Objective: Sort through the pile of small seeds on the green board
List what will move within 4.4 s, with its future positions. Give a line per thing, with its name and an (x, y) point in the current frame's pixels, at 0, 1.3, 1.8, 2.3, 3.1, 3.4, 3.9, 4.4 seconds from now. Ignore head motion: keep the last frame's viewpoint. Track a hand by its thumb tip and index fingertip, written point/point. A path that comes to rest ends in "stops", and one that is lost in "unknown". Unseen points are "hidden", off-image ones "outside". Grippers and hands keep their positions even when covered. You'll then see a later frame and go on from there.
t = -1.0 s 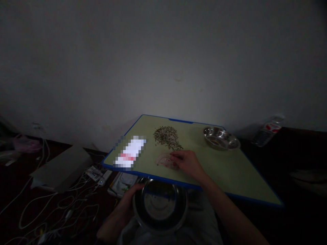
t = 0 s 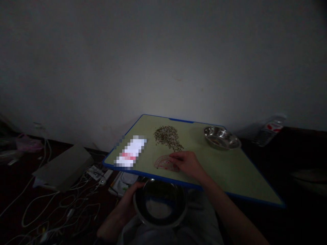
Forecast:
clear pink plastic protractor: (166, 163) (173, 160) (188, 157) (177, 142) (183, 133) (182, 133) (179, 136) (180, 138)
right hand: (172, 160)/(168, 160) (180, 158)/(177, 156) (192, 153)/(191, 153) (178, 142)/(176, 141) (187, 133)/(187, 132) (186, 133)/(185, 132) (184, 134)/(182, 134) (183, 135)/(181, 135)

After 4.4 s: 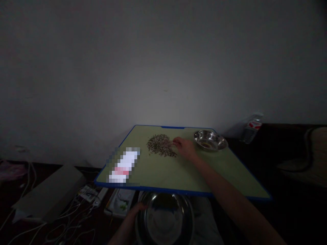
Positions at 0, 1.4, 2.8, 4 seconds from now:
clear pink plastic protractor: (172, 145) (171, 151) (169, 154) (169, 156)
right hand: (174, 143)/(173, 142) (173, 147)/(172, 146) (170, 151)/(170, 151) (171, 153)/(171, 152)

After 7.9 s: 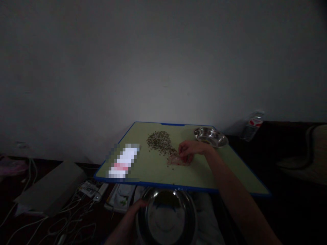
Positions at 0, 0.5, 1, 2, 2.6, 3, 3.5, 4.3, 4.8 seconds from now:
clear pink plastic protractor: (179, 160) (176, 165) (172, 174) (168, 178) (172, 153) (170, 155) (171, 158) (179, 153) (177, 156)
right hand: (180, 158)/(180, 156) (179, 163)/(180, 160) (176, 171)/(176, 168) (174, 175)/(173, 171) (173, 150)/(173, 150) (171, 152)/(171, 152) (173, 155)/(172, 155) (181, 150)/(181, 151) (180, 153)/(179, 153)

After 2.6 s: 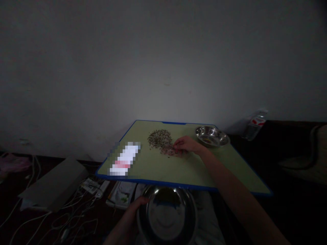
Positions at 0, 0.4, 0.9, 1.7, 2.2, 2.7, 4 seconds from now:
clear pink plastic protractor: (172, 151) (170, 154) (172, 156) (180, 151) (177, 155) (180, 152) (179, 150)
right hand: (174, 148)/(174, 149) (172, 151)/(172, 151) (174, 153)/(173, 153) (182, 148)/(182, 150) (181, 151)/(179, 152) (183, 148)/(183, 150) (183, 146)/(182, 148)

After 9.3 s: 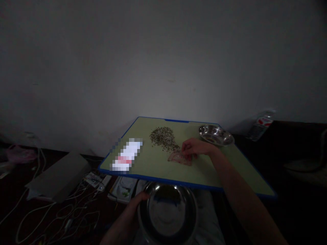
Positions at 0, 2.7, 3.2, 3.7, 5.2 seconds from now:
clear pink plastic protractor: (179, 158) (158, 143) (171, 134) (189, 142) (177, 145)
right hand: (183, 155)/(183, 155) (159, 143)/(158, 145) (177, 131)/(176, 131) (191, 141)/(190, 137) (181, 147)/(177, 141)

